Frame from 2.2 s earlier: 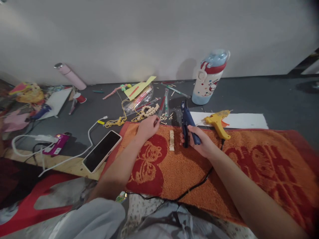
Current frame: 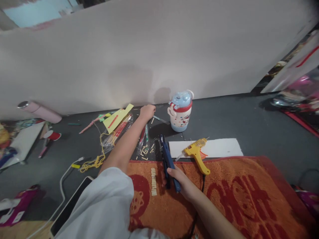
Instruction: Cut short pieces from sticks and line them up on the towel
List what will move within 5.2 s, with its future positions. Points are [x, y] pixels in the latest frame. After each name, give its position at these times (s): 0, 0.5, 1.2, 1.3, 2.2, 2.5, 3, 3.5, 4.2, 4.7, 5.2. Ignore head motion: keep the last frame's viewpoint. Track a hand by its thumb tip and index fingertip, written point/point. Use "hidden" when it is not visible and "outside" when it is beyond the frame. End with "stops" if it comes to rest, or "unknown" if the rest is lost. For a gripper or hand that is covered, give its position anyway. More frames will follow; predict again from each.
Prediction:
blue-handled cutting pliers: [167, 159] [167, 159] [168, 160] [168, 161] [170, 164] [170, 163] [169, 166] stops
thin wooden stick: hidden hidden [140, 173] [145, 183] [157, 197] stops
left hand: [155, 111]/[155, 111] [153, 111]/[151, 110] [142, 172]/[140, 171] [146, 181]/[141, 180] [152, 201]/[152, 196] [152, 201]/[151, 194] stops
right hand: [167, 169]/[165, 172] [167, 168]/[166, 174] [171, 169]/[169, 174] [172, 169]/[169, 173] [173, 164]/[169, 178] [172, 164]/[169, 177] [170, 167]/[168, 177] [170, 170]/[168, 177] stops

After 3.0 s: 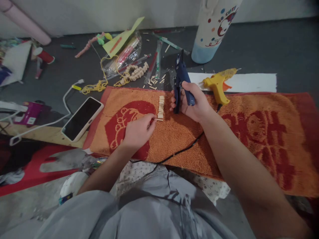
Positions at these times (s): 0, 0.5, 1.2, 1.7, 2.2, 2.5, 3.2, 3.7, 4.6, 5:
blue-handled cutting pliers: [181, 78] [181, 79] [181, 78] [181, 79] [181, 79] [181, 78] [180, 79] [163, 88] [147, 93] [146, 92]
thin wooden stick: [158, 119] [158, 119] [158, 119] [158, 119] [158, 119] [158, 118] [151, 108] [128, 64] [127, 71] [125, 71]
left hand: [155, 122]/[154, 120] [155, 121]/[154, 119] [154, 121]/[154, 119] [154, 122]/[154, 118] [154, 122]/[154, 118] [154, 122]/[154, 119] [150, 110]/[150, 115] [126, 63]/[130, 75] [125, 78]/[130, 82] [126, 76]/[128, 83]
right hand: [182, 81]/[177, 93] [182, 80]/[176, 94] [182, 81]/[177, 94] [182, 80]/[177, 94] [182, 81]/[177, 93] [182, 81]/[176, 92] [179, 84]/[176, 94] [163, 109]/[163, 104] [153, 121]/[154, 115] [151, 120]/[155, 117]

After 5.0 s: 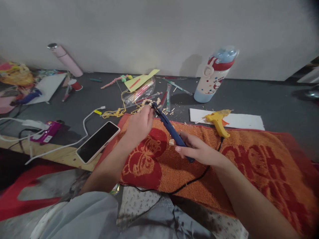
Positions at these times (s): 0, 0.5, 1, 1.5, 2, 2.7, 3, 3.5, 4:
left hand: [152, 111]/[151, 115] [154, 115]/[155, 114] [152, 115]/[153, 119] [152, 117]/[154, 115] [152, 115]/[153, 118] [152, 113]/[153, 119] [164, 121]/[163, 125] [177, 133]/[169, 125] [176, 132]/[168, 123]
right hand: [174, 149]/[174, 145] [171, 148]/[172, 145] [171, 148]/[171, 145] [170, 147]/[171, 144] [169, 149]/[172, 146] [169, 147]/[170, 144] [170, 144]/[171, 143] [172, 141]/[166, 136] [173, 140]/[165, 133]

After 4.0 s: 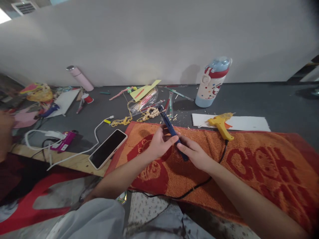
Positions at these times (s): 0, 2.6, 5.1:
left hand: [179, 136]/[172, 128] [157, 120]/[158, 127] [181, 138]/[176, 133]
right hand: [177, 144]/[170, 137] [180, 146]/[172, 149] [178, 143]/[170, 134]

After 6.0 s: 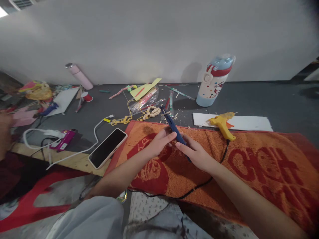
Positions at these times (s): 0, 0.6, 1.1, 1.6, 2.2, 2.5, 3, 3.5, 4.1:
left hand: [178, 132]/[179, 132] [161, 118]/[163, 122] [160, 118]/[162, 121] [159, 124]/[160, 127] [162, 121]/[160, 126] [163, 119]/[161, 123] [163, 119]/[163, 120] [162, 120]/[161, 125] [162, 119]/[159, 124]
right hand: [176, 143]/[172, 137] [173, 147]/[172, 147] [174, 147]/[171, 146] [174, 149]/[174, 136] [174, 151]/[174, 137] [175, 149]/[174, 137] [179, 145]/[176, 150] [175, 150]/[174, 137] [175, 151]/[176, 134]

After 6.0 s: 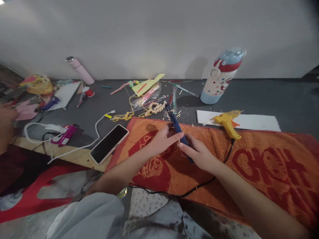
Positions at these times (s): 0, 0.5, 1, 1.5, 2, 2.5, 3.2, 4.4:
left hand: [184, 133]/[180, 129] [183, 134]/[178, 131] [183, 132]/[178, 129] [186, 136]/[180, 130] [186, 136]/[178, 131] [166, 116]/[170, 118] [164, 114]/[168, 118] [163, 118]/[163, 122]
right hand: [179, 144]/[177, 140] [177, 144]/[175, 136] [178, 143]/[175, 134] [179, 142]/[177, 135] [179, 143]/[177, 134] [180, 141]/[179, 146] [178, 150]/[177, 147] [177, 150]/[177, 139]

